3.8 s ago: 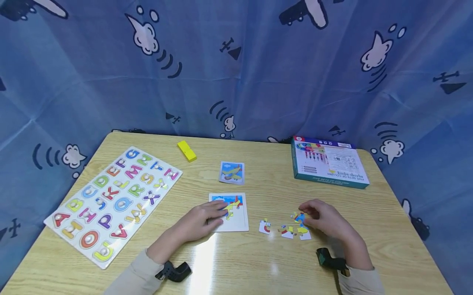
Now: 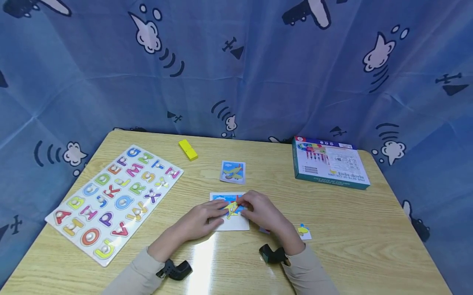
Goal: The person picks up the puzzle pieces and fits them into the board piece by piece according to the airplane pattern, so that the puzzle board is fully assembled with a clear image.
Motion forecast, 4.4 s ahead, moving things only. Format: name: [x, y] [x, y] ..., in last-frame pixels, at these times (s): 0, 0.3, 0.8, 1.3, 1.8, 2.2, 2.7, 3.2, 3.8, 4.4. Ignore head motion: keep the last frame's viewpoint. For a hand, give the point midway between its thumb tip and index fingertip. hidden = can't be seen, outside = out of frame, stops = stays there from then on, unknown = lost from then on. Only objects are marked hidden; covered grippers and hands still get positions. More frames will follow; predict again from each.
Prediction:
white and red puzzle piece: [264, 230] [264, 230] [264, 230] [264, 230] [264, 230] [266, 227] [266, 227] [265, 226] [265, 221] [250, 217]
right hand: [246, 208] [244, 210] [245, 210] [255, 206] [273, 218] [277, 224] [276, 227] [275, 226] [274, 220] [259, 215]

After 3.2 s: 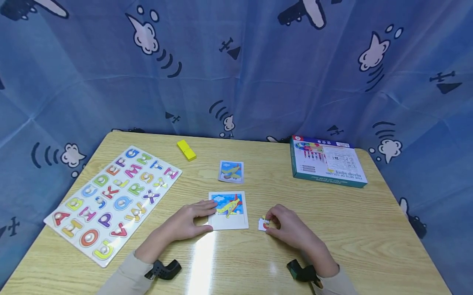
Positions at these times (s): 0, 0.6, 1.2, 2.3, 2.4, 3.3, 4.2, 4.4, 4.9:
white and red puzzle piece: [264, 225] [263, 219] [249, 216] [219, 218] stops
right hand: [274, 225] [272, 218] [257, 214] [226, 219] [227, 219] [227, 220] [237, 210] [251, 207] [289, 217]

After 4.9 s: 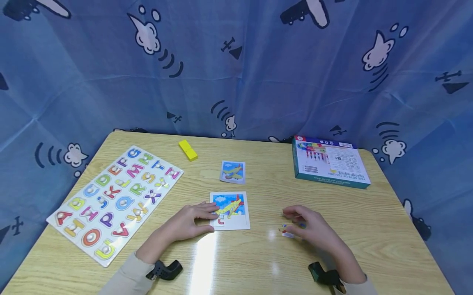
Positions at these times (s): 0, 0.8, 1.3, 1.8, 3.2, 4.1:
yellow, red and white puzzle piece: [287, 232] [287, 231] [287, 231] [281, 229] [238, 215] [229, 219]
right hand: [290, 218] [296, 229] [294, 229] [288, 228] [247, 215] [238, 219]

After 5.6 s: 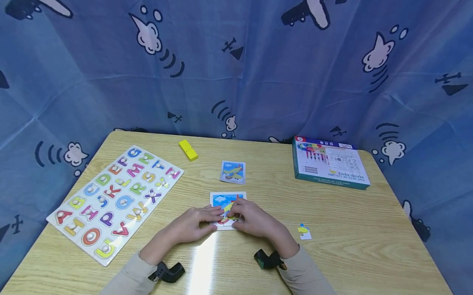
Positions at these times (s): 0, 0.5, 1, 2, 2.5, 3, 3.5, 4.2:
yellow and white corner puzzle piece: [304, 233] [304, 233] [304, 233] [304, 233] [304, 232] [296, 228] [271, 218] [240, 218]
right hand: [238, 220] [238, 220] [254, 210] [310, 229] [312, 233] [304, 227] [279, 219] [251, 219]

